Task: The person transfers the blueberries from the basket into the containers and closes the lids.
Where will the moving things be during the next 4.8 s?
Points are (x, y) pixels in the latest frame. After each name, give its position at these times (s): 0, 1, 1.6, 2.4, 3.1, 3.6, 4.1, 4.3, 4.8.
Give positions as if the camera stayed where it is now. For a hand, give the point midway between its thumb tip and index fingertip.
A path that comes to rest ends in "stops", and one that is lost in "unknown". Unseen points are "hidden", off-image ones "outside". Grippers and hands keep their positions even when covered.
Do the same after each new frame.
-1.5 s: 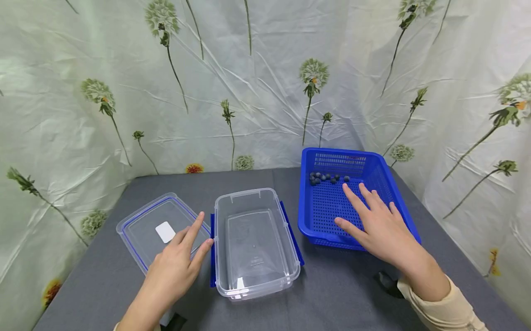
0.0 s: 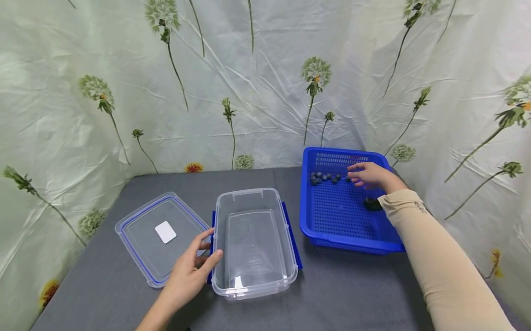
blueberry: (348, 179) (347, 179) (347, 179) (346, 179) (339, 176) (323, 171) (296, 176) (285, 181) (259, 195)
right hand: (349, 172) (349, 174) (346, 176) (345, 177) (341, 170) (325, 167) (298, 174) (286, 179) (257, 192)

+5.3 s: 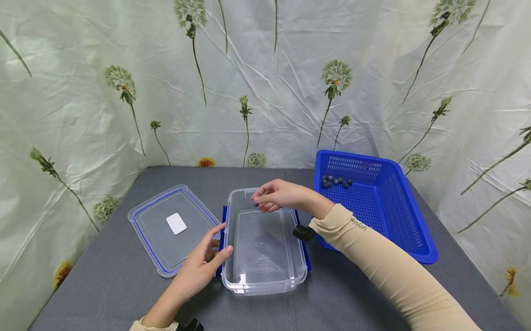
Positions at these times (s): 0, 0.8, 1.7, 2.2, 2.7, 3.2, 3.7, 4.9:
blueberry: (256, 203) (250, 217) stops
right hand: (251, 201) (243, 212) (261, 189) (279, 180) (300, 170) (319, 165) (335, 166) (349, 181)

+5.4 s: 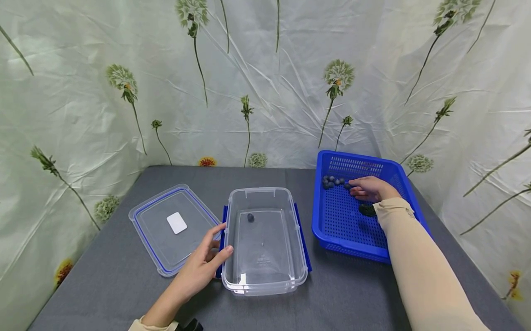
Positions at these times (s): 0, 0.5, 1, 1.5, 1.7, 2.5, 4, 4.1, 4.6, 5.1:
blueberry: (347, 186) (347, 186) (346, 186) (345, 182) (346, 180) (343, 173) (318, 175) (313, 176) (295, 185) (279, 196)
right hand: (351, 183) (348, 182) (347, 181) (345, 177) (346, 176) (343, 169) (318, 173) (314, 174) (296, 183) (279, 194)

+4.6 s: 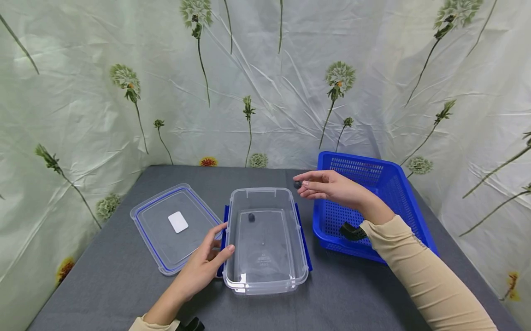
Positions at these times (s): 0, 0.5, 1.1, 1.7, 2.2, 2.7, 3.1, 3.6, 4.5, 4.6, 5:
blueberry: (297, 185) (281, 196) (263, 211) (251, 226) (238, 236) stops
right hand: (298, 183) (281, 194) (261, 209) (249, 225) (246, 228) (257, 216) (275, 198) (298, 184) (344, 170) (348, 171) (358, 176)

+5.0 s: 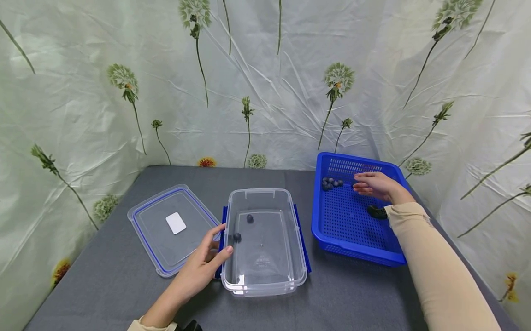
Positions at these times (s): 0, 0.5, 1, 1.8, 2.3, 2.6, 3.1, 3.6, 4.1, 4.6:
blueberry: (354, 187) (354, 187) (354, 187) (349, 186) (349, 186) (352, 187) (352, 183) (350, 181) (345, 180) (327, 180)
right hand: (356, 177) (359, 183) (356, 184) (350, 183) (349, 184) (352, 185) (352, 180) (348, 178) (344, 177) (328, 176)

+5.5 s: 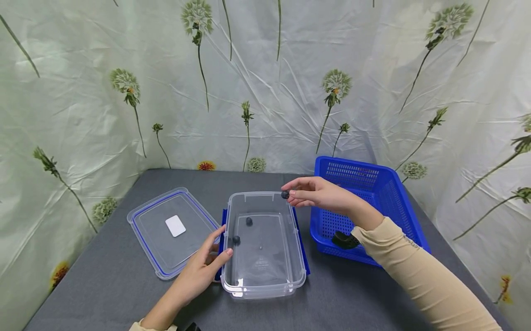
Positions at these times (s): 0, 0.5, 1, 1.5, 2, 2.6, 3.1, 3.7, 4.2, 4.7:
blueberry: (285, 195) (267, 203) (256, 215) (253, 223) (245, 230) stops
right hand: (285, 193) (266, 201) (254, 212) (249, 217) (248, 214) (259, 202) (273, 192) (296, 176) (312, 169) (322, 166)

